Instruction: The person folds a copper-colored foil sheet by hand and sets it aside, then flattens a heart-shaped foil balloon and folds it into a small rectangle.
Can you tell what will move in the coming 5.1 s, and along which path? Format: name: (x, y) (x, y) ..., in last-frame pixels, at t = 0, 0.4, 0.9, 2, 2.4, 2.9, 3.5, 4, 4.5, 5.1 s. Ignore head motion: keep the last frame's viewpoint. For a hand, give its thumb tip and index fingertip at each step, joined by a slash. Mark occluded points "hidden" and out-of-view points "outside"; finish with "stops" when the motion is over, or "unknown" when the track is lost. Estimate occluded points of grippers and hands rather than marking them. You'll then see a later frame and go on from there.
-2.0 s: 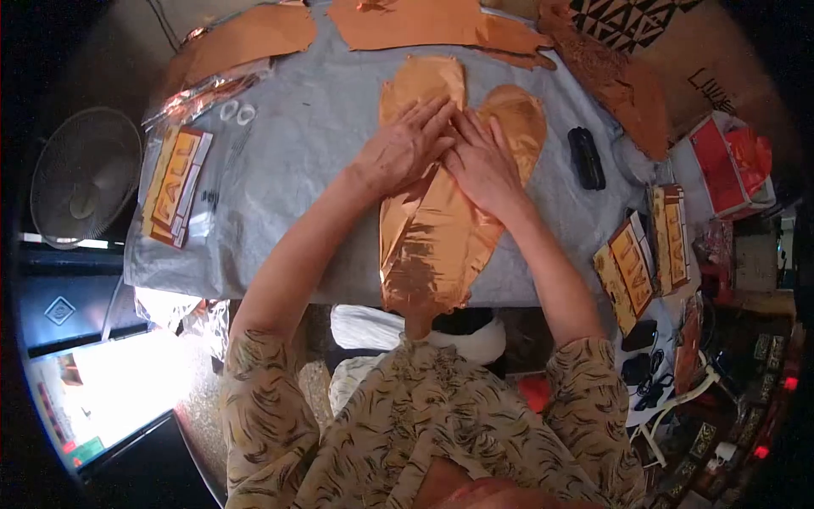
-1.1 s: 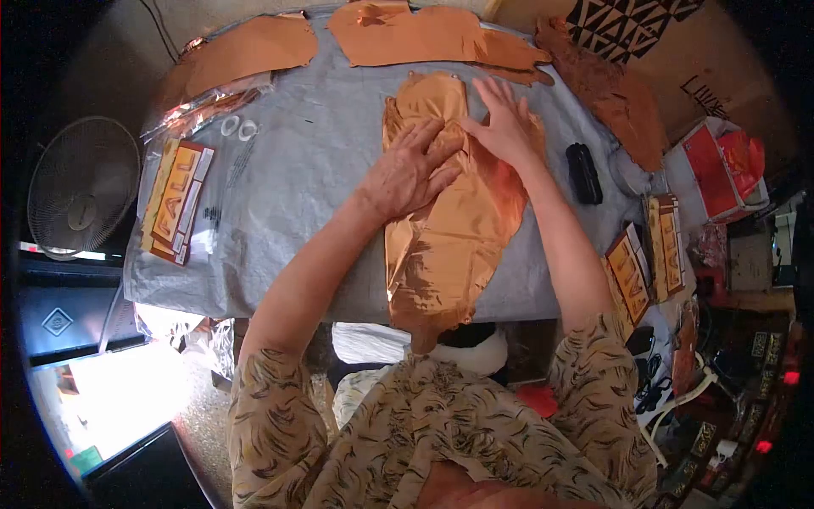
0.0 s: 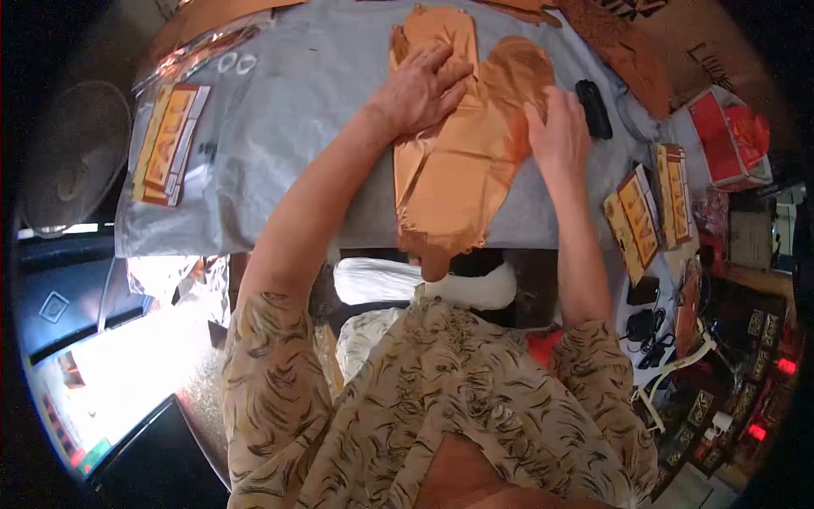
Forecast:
copper foil balloon: (460, 140) (453, 135) (461, 137) (458, 137) (454, 136) (460, 135) (454, 136) (453, 137) (442, 133) (441, 133)
left hand: (458, 95)/(469, 72) (461, 95)/(468, 68) (458, 96)/(467, 68) (458, 97)/(468, 72) (462, 94)/(466, 66) (463, 93)/(468, 65) (460, 95)/(464, 66) (455, 97)/(448, 75) (460, 99)/(470, 57) (442, 94)/(449, 68)
right hand: (518, 110)/(531, 108) (408, 222)/(396, 191) (507, 93)/(513, 64) (514, 93)/(522, 65) (498, 69)/(504, 43) (535, 86)/(557, 82) (495, 48)/(505, 39) (503, 101)/(508, 74) (472, 102)/(481, 71) (469, 103)/(475, 73)

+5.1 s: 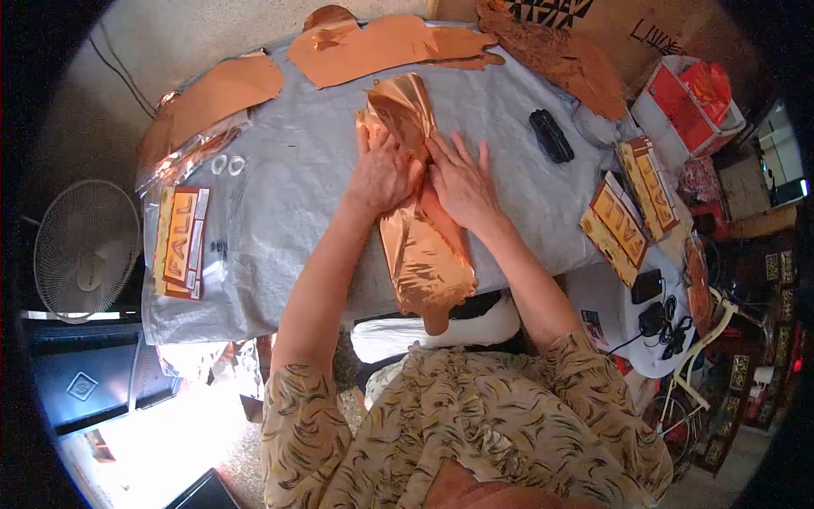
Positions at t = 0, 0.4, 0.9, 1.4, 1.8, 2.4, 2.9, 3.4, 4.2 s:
copper foil balloon: (417, 201) (415, 202) (415, 207) (413, 197) (411, 196) (414, 196) (415, 201) (418, 202) (396, 137)
left hand: (410, 164)/(411, 138) (364, 116)/(369, 100) (438, 132)/(428, 104) (438, 130)/(421, 110) (439, 130)/(428, 110) (402, 154)/(404, 126) (381, 241)/(409, 213) (398, 219)/(414, 195) (380, 143)/(380, 160)
right hand: (434, 169)/(433, 140) (431, 170)/(432, 140) (425, 173)/(426, 141) (405, 269)/(377, 236) (444, 259)/(416, 237) (460, 187)/(429, 186) (462, 188)/(430, 187) (458, 187)/(436, 177) (442, 173)/(443, 162)

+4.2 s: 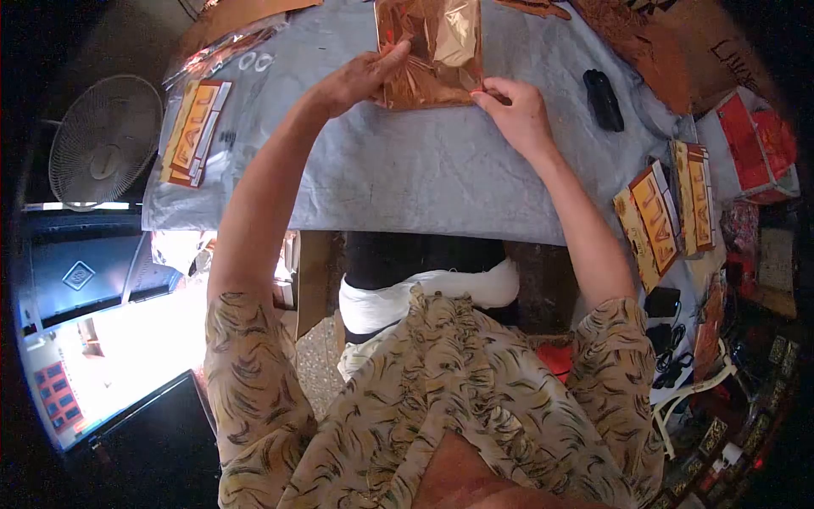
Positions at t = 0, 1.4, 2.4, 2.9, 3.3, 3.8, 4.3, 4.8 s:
copper foil balloon: (430, 51) (437, 82) (434, 83) (432, 86) (431, 87) (428, 66) (423, 64) (430, 63)
left hand: (408, 48)/(409, 73) (406, 97)/(400, 102) (396, 109)/(385, 104) (393, 111)/(386, 108) (394, 110)/(384, 114) (394, 111)/(384, 113) (393, 105)/(390, 78) (420, 112)/(415, 62)
right hand: (473, 97)/(478, 88) (471, 112)/(488, 107) (474, 112)/(486, 111) (476, 114)/(486, 111) (474, 110)/(485, 111) (437, 91)/(452, 54) (435, 74)/(452, 41) (444, 66)/(467, 39)

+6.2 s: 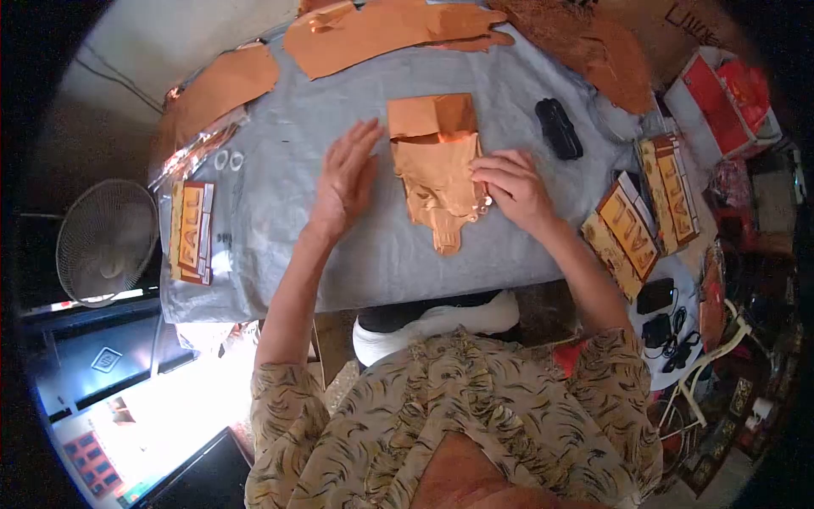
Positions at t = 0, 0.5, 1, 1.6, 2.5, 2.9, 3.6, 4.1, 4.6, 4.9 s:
left hand: (369, 161)/(376, 127) (428, 159)/(436, 133) (380, 113)/(377, 116) (388, 113)/(380, 104) (389, 111)/(388, 103) (387, 110)/(389, 103) (386, 111)/(390, 88) (426, 152)/(430, 118) (419, 145)/(421, 111) (388, 112)/(390, 87)
right hand: (490, 184)/(478, 175) (444, 155)/(464, 114) (443, 158)/(456, 118) unknown

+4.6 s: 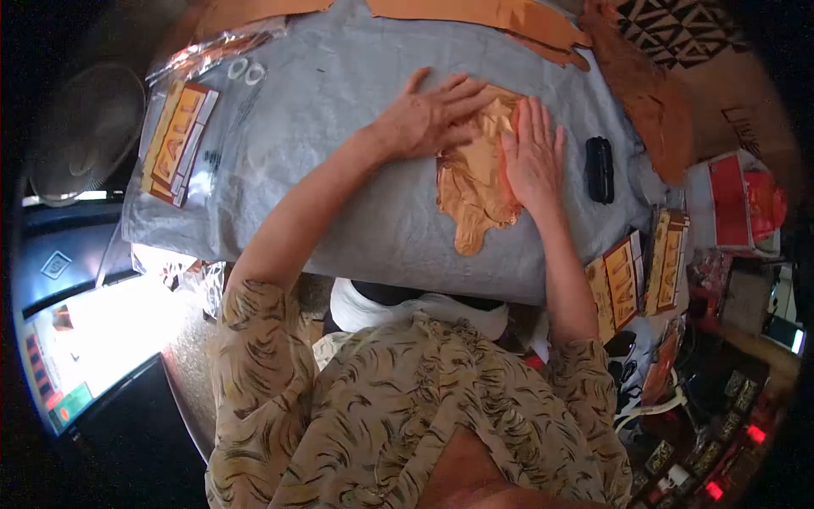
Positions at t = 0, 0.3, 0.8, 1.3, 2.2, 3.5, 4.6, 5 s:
left hand: (471, 130)/(487, 97) (451, 83)/(462, 59) (453, 76)/(453, 53) (463, 108)/(435, 95) (462, 111)/(448, 104) (465, 115)/(461, 86) (460, 125)/(447, 87) (459, 176)/(441, 154)
right hand: (506, 132)/(526, 100) (504, 132)/(524, 99) (506, 131)/(525, 99) (506, 131)/(527, 99) (505, 131)/(529, 98) (468, 132)/(469, 93) (456, 141)/(458, 103) (459, 138)/(454, 103)

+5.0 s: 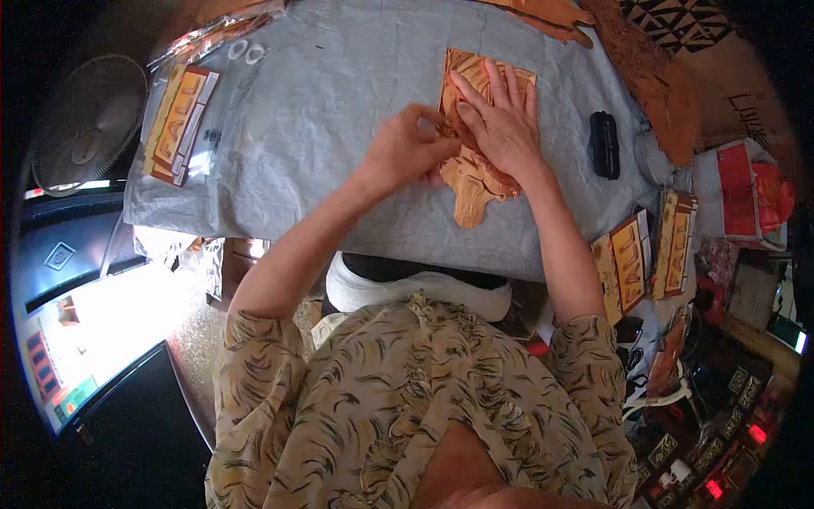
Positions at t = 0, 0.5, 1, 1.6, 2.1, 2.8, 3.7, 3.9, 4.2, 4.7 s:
left hand: (458, 144)/(440, 124) (429, 158)/(439, 141) (443, 47)/(436, 41) (446, 51)/(440, 43) (458, 52)/(438, 34) (450, 72)/(433, 66) (460, 84)/(444, 80) (459, 84)/(449, 77) (464, 86)/(458, 67) (459, 90)/(456, 59)

